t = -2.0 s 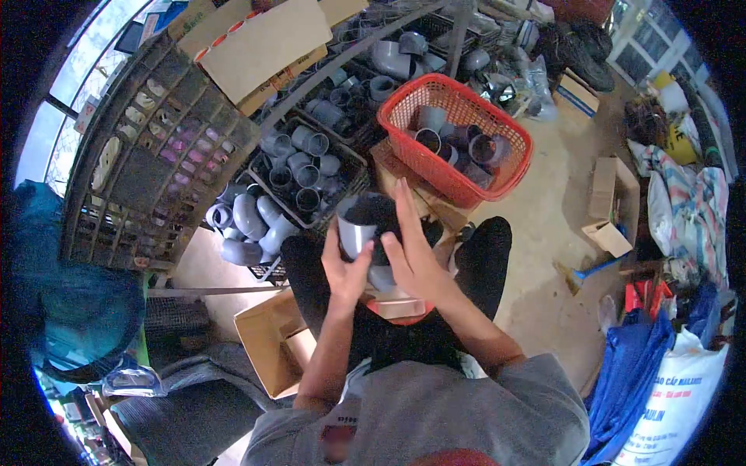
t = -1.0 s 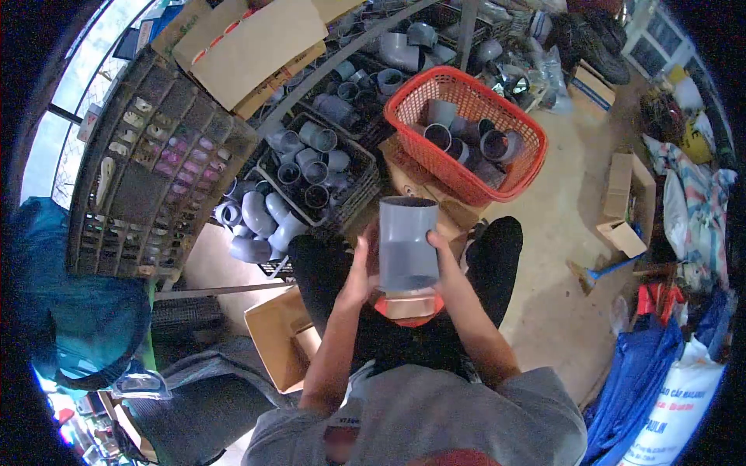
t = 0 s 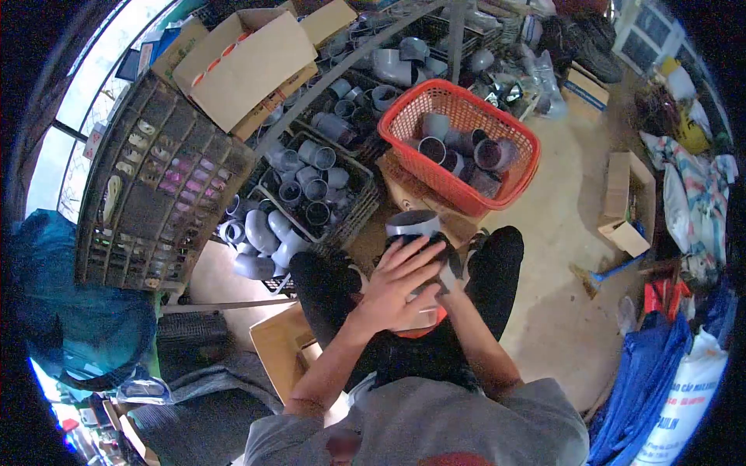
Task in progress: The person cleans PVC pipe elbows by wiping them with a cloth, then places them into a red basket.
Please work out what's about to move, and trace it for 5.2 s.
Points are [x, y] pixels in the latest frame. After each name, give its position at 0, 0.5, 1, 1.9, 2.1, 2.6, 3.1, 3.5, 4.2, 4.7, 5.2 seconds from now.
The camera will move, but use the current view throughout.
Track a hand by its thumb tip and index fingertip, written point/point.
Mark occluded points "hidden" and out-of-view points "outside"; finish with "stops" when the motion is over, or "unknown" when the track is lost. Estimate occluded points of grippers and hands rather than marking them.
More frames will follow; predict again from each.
black cloth with a white band: [436, 256] [438, 275] [411, 229] [428, 256] [416, 260] [409, 239] [409, 254] [391, 283] [406, 260] [433, 249] [434, 238]
gray PVC elbow: [415, 239] [413, 241] [417, 274] [437, 237] [437, 281] [431, 277] [443, 241] [458, 144] [438, 133] stops
gray PVC elbow: [317, 214] [317, 214] [317, 214] [317, 214] [317, 214] [317, 214] [317, 214] [317, 214] [317, 214] [317, 214] [316, 190]
left hand: [430, 287]/[436, 264] [435, 286]/[438, 258] [413, 253]/[413, 229] [423, 274]/[421, 242] [421, 276]/[424, 245] [414, 263]/[408, 235] [400, 258]/[396, 244] [393, 289]/[387, 278] [393, 254]/[392, 236] [315, 227]/[315, 223] [308, 194]/[304, 188]
right hand: [441, 242]/[423, 233] [447, 246]/[428, 234] [443, 244]/[440, 225] [454, 232]/[430, 226] [443, 251]/[422, 246] [451, 247]/[430, 236] [474, 226]/[445, 217] [487, 125]/[470, 130] [405, 247]/[396, 248] [427, 248]/[432, 238] [454, 222]/[444, 221]

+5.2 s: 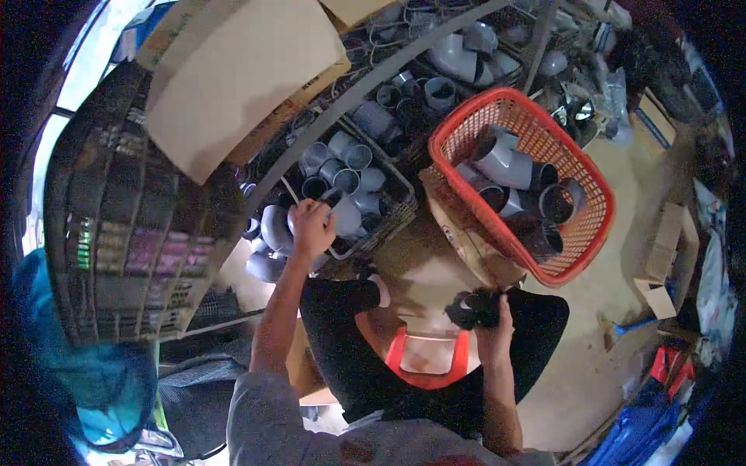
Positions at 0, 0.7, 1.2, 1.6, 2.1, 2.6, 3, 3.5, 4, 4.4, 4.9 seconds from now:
black cloth with a white band: [473, 310] [403, 385] [395, 415] [421, 420] [420, 389] [431, 406] [430, 397] [439, 410] [437, 391] [442, 399] [413, 372]
gray PVC elbow: [342, 214] [377, 349] [376, 404] [380, 418] [390, 391] [385, 409] [396, 397] [398, 404] [381, 386] [342, 357] [466, 349]
left hand: [331, 219]/[327, 211] [347, 313]/[347, 342] [369, 369]/[356, 386] [356, 367]/[358, 382] [406, 388]/[369, 348] [352, 385]/[373, 340] [398, 394]/[378, 343] [394, 405]/[375, 345] [350, 389]/[361, 333] [288, 346]/[326, 306] [427, 377]/[427, 334]
right hand: [501, 300]/[489, 290] [404, 378]/[418, 339] [405, 406]/[417, 357] [403, 420]/[424, 364] [418, 380]/[441, 345] [409, 405]/[421, 357] [436, 386]/[445, 328] [428, 398]/[425, 347] [428, 372]/[421, 342] [438, 390]/[433, 357] [502, 349]/[456, 317]

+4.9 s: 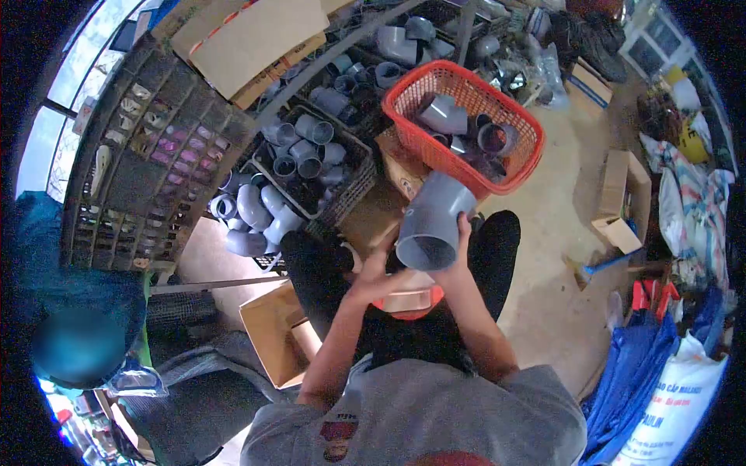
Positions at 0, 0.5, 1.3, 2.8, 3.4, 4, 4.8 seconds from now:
black cloth with a white band: [394, 259] [399, 218] [394, 221] [386, 246] [374, 226] [434, 205] [425, 212]
gray PVC elbow: [435, 221] [429, 228] [410, 250] [456, 83] [463, 92] stops
gray PVC elbow marked 28: [307, 161] [307, 161] [307, 161] [307, 161] [307, 161] [310, 157] [322, 166]
left hand: [408, 259]/[399, 222] [407, 233]/[403, 192] [397, 223]/[405, 200] [384, 239]/[387, 234] [361, 218]/[373, 212] [325, 170]/[324, 171] [312, 170]/[321, 161]
right hand: [464, 213]/[421, 206] [454, 219]/[422, 207] [443, 235]/[415, 220] [438, 96]/[464, 67] [395, 204]/[395, 178] [439, 205]/[445, 203] [438, 219]/[441, 205]

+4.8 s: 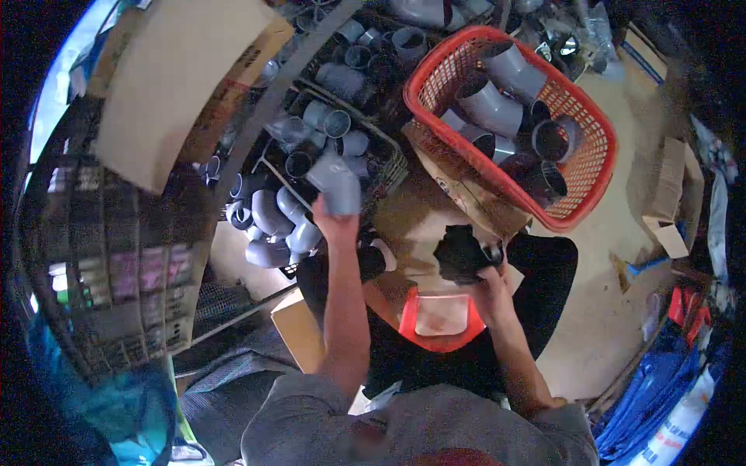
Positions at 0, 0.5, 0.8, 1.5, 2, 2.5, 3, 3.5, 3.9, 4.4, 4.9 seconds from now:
black cloth with a white band: [465, 254] [466, 300] [450, 342] [469, 332] [486, 337] [453, 353] [435, 330] [424, 338] [417, 328] [381, 299] [436, 358]
gray PVC elbow marked 28: [335, 185] [424, 329] [413, 334] [417, 390] [434, 386] [414, 361] [491, 374] [481, 359] [495, 353] [465, 361] [462, 337]
left hand: [322, 193]/[332, 179] [405, 329]/[429, 297] [398, 345]/[423, 315] [381, 387]/[406, 346] [389, 368]/[419, 349] [368, 346]/[400, 320] [424, 345]/[406, 303] [430, 331]/[428, 303] [416, 327]/[413, 304] [371, 323]/[357, 290] [421, 382]/[442, 356]
right hand: [480, 270]/[486, 242] [467, 317]/[464, 274] [435, 374]/[439, 340] [477, 327]/[460, 290] [498, 322]/[464, 299] [436, 362]/[467, 303] [545, 348]/[485, 288] [531, 322]/[473, 285] [540, 314]/[487, 284] [496, 343]/[467, 303] [481, 306]/[469, 278]

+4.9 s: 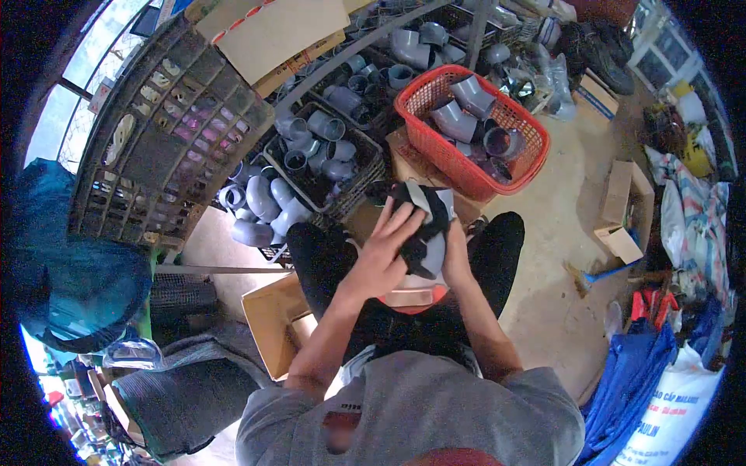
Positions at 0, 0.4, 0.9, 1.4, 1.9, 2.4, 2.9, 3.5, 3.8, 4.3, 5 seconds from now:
black cloth with a white band: [418, 221] [441, 223] [477, 240] [471, 242] [476, 260] [439, 228] [453, 232] [426, 229] [429, 241] [389, 214] [414, 258]
gray PVC elbow marked 28: [435, 238] [452, 215] [465, 220] [437, 221] [440, 213] [428, 266] [430, 238] [431, 203] [419, 211] [441, 217] [439, 217]
left hand: [406, 255]/[423, 217] [437, 281]/[458, 239] [453, 280]/[485, 250] [447, 283]/[474, 258] [441, 279]/[468, 262] [429, 248]/[441, 229] [430, 249]/[457, 218] [427, 240]/[441, 202] [425, 244]/[444, 208] [416, 218]/[408, 194] [419, 225]/[432, 199]
right hand: [447, 220]/[436, 211] [477, 216]/[454, 195] [499, 225]/[473, 206] [476, 228]/[457, 219] [472, 218]/[443, 216] [466, 235]/[438, 224] [470, 223]/[444, 212] [462, 209]/[437, 197] [448, 211]/[431, 199] [444, 221]/[477, 185] [450, 212]/[459, 198]

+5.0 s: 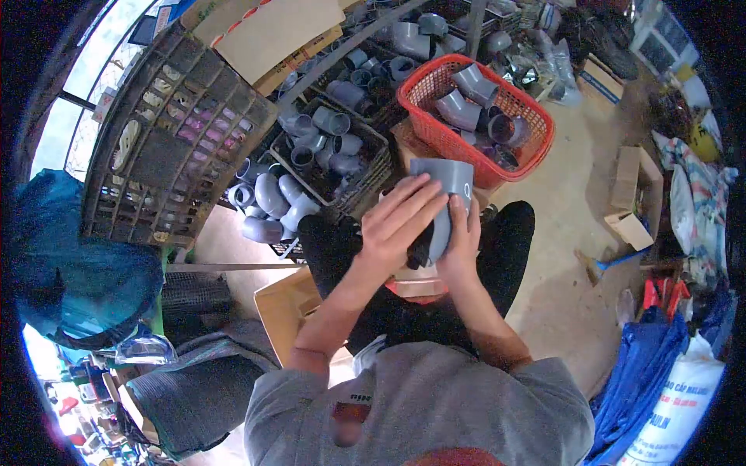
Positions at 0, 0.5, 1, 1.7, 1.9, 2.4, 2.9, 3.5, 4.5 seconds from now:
black cloth with a white band: [417, 245] [392, 236] [378, 219] [399, 235] [373, 215] [376, 244] [371, 238] [407, 222] [347, 241]
gray PVC elbow marked 28: [443, 204] [430, 193] [434, 193] [426, 176] [411, 173] [424, 199] [460, 164] [446, 189] [515, 121]
left hand: [422, 212]/[433, 185] [403, 207]/[402, 184] [411, 196]/[401, 175] [407, 207]/[415, 191] [393, 191]/[394, 178] [388, 215]/[389, 198] [373, 219]/[373, 209] [433, 224]/[418, 186] [359, 242]/[361, 238]
right hand: [453, 198]/[463, 185] [450, 201]/[462, 172] [453, 204]/[457, 175] [442, 188]/[432, 165] [414, 195]/[433, 159] [421, 211]/[437, 171] [445, 184]/[477, 140] [434, 206]/[460, 176] [506, 124]/[532, 100]

